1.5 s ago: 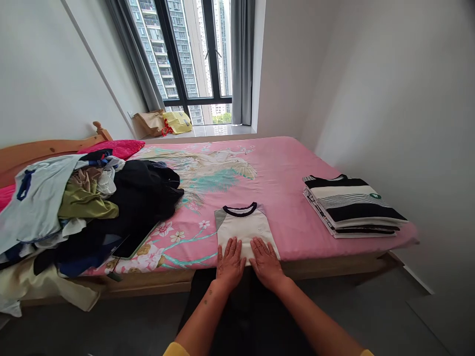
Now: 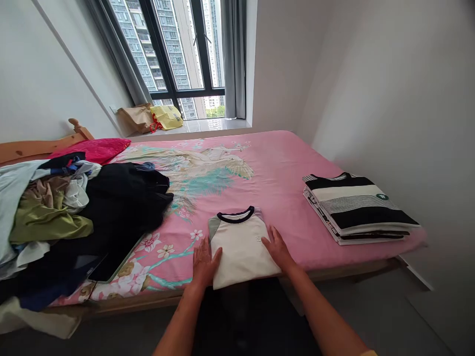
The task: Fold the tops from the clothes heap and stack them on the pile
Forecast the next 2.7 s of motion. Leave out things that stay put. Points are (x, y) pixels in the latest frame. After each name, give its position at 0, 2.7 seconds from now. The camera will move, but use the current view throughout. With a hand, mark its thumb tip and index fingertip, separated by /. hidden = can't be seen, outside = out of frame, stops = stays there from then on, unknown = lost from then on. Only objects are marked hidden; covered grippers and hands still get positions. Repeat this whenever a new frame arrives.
cream top with black collar: (242, 248) (366, 170)
left hand: (219, 248)/(208, 236) (358, 180)/(350, 177)
right hand: (264, 237)/(270, 225) (407, 170)/(393, 169)

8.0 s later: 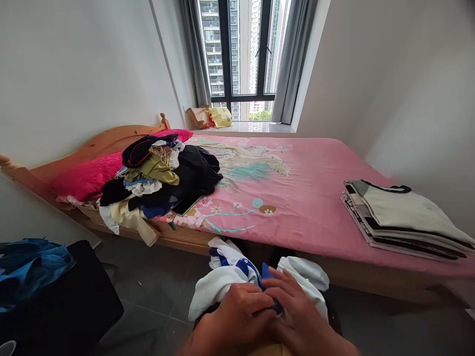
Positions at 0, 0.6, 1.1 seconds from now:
white and blue long-sleeved polo shirt: (249, 282) (270, 298) (285, 307)
left hand: (269, 304)/(268, 316) (243, 276)/(245, 271) (249, 264)/(254, 252)
right hand: (277, 311)/(269, 290) (303, 275)/(284, 266) (334, 297)/(325, 303)

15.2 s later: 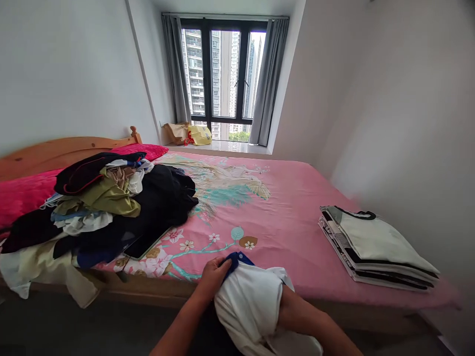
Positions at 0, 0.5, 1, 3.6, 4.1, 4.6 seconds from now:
white and blue long-sleeved polo shirt: (252, 302) (268, 230) (246, 246) (258, 267) (258, 276) (257, 258)
left hand: (236, 260)/(238, 263) (202, 204)/(201, 203) (225, 273)/(225, 277) (202, 296)/(201, 305) unknown

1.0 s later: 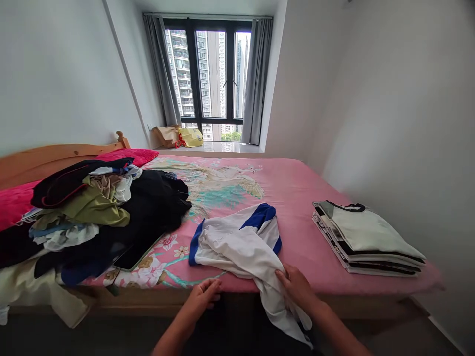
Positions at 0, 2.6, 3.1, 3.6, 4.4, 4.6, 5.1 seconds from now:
white and blue long-sleeved polo shirt: (241, 247) (254, 268) (255, 276) (252, 258) (250, 244) stops
left hand: (221, 276)/(221, 281) (198, 303)/(198, 312) unknown
right hand: (275, 269)/(276, 274) (307, 294)/(303, 301) (305, 306)/(306, 306) (270, 251)/(267, 257) (253, 214)/(251, 215) stops

